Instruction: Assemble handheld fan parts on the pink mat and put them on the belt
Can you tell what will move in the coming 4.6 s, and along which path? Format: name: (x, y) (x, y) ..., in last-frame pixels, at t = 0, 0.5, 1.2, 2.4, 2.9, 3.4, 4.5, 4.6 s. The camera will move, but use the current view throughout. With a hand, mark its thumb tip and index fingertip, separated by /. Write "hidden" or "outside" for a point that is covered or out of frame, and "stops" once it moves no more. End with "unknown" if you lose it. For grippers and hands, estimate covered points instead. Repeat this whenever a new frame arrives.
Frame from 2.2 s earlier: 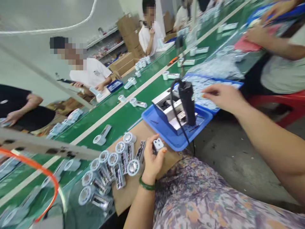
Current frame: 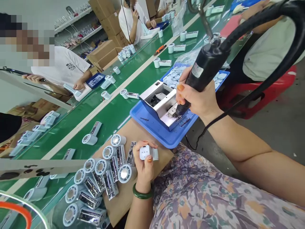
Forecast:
light blue handheld fan body: (149, 153) (158, 153) (149, 153) (159, 150) (158, 150) (148, 150) (146, 143) (151, 142)
small square end cap: (145, 152) (158, 151) (148, 153) (159, 148) (158, 149) (148, 148) (146, 142) (151, 141)
black electric screwdriver: (203, 73) (241, 60) (230, 60) (209, 95) (204, 87) (193, 72) (220, 66) (238, 53)
left hand: (149, 157)/(147, 145) (164, 159)/(159, 144) (156, 158)/(151, 144) (171, 154)/(162, 140) (169, 156)/(160, 140) (156, 153)/(150, 141) (152, 145)/(144, 134) (153, 146)/(145, 134)
right hand: (171, 84)/(179, 81) (204, 87)/(210, 77) (194, 84)/(204, 79) unknown

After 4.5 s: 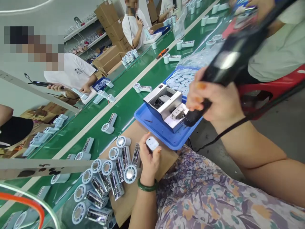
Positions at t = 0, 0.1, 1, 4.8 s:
black electric screwdriver: (224, 69) (240, 58) (195, 97) (183, 102)
left hand: (158, 146)/(150, 135) (159, 147)/(151, 136) (165, 148)/(158, 136) unknown
right hand: (189, 88)/(198, 85) (198, 80)/(209, 76) (137, 50)/(185, 90) unknown

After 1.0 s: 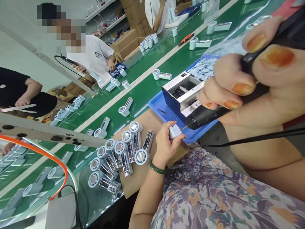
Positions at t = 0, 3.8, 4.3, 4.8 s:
black electric screwdriver: (253, 73) (207, 89) stops

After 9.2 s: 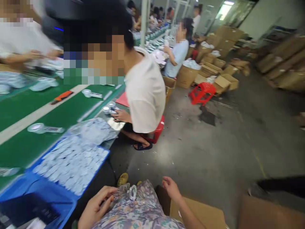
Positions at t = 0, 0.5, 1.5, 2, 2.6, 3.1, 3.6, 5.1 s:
red plastic stool: (156, 130) (156, 130) (151, 128) (147, 119) (139, 102) hidden hidden hidden
hammer with white padded head: hidden hidden (137, 86) (137, 86) (137, 86) (137, 86) (134, 86) (130, 94)
light blue handheld fan body: (114, 107) (114, 107) (114, 107) (114, 107) (114, 107) (114, 107) hidden (123, 92)
left hand: (115, 196)/(120, 192) (181, 131)/(180, 125) (155, 125)/(151, 128) unknown
right hand: (162, 183)/(162, 181) (183, 152)/(184, 153) (160, 114)/(158, 114) unknown

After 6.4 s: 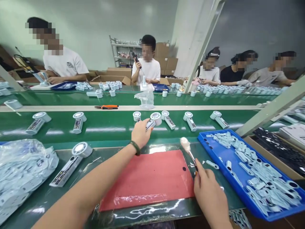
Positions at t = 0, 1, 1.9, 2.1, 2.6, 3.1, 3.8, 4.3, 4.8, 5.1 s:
hammer with white padded head: (192, 156) (192, 169) stops
light blue handheld fan body: (152, 122) hidden (168, 121) stops
light blue handheld fan body: (168, 120) (174, 125) (153, 170) (154, 175) (151, 182) (152, 180) (142, 131) (146, 122) stops
light blue handheld fan body: (137, 118) (137, 118) (137, 118) (137, 118) (137, 118) (137, 118) (137, 118) (155, 121) (153, 167) (144, 168)
light blue handle cover with black dot: hidden hidden (158, 172) (158, 177) (155, 183) (155, 182) (144, 134) (148, 126) stops
light blue handle cover with black dot: hidden hidden hidden hidden hidden hidden hidden hidden (174, 184) (153, 166)
left hand: (148, 128)/(147, 122) (173, 126)/(177, 125) (155, 168)/(158, 169) (153, 176)/(154, 175) (150, 185)/(155, 178) (151, 184)/(156, 178) (141, 130)/(144, 132) (150, 117)/(155, 119) (149, 164)/(151, 158) (152, 174)/(152, 162)
right hand: (198, 174)/(195, 163) (213, 161)/(210, 160) (162, 171)/(157, 169) (159, 178)/(155, 168) (157, 188)/(152, 173) (157, 187)/(152, 173) (223, 164)/(217, 154) (226, 157)/(224, 158) (178, 176)/(175, 180) (160, 169)/(157, 168)

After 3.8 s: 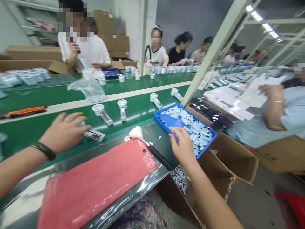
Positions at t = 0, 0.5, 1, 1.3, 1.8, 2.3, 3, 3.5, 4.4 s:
light blue handheld fan body: (90, 132) (96, 120) stops
light blue handheld fan body: (102, 114) (111, 116) (111, 167) (99, 175) (104, 175) (107, 180) (94, 123) (90, 125) (90, 125)
light blue handheld fan body: outside outside outside outside outside outside hidden hidden (99, 180)
light blue handle cover with black dot: (94, 135) (100, 123) stops
light blue handle cover with black dot: hidden hidden (135, 173) (107, 168) (113, 170) (114, 176) (97, 126) (94, 128) (94, 128)
light blue handle cover with black dot: hidden hidden hidden hidden hidden hidden (176, 113) (159, 121) (97, 182)
left hand: (86, 132)/(94, 133) (102, 113)/(110, 113) (105, 167)/(107, 160) (109, 176)/(108, 164) (106, 174)/(108, 173) (106, 183)/(111, 179) (83, 120)/(96, 118) unknown
right hand: (172, 136)/(168, 129) (177, 129)/(177, 130) (136, 164)/(136, 169) (115, 168)/(112, 168) (115, 168)/(109, 163) (116, 180)/(107, 175) (176, 116)/(172, 115) (157, 124)/(158, 123) (104, 183)/(99, 183)

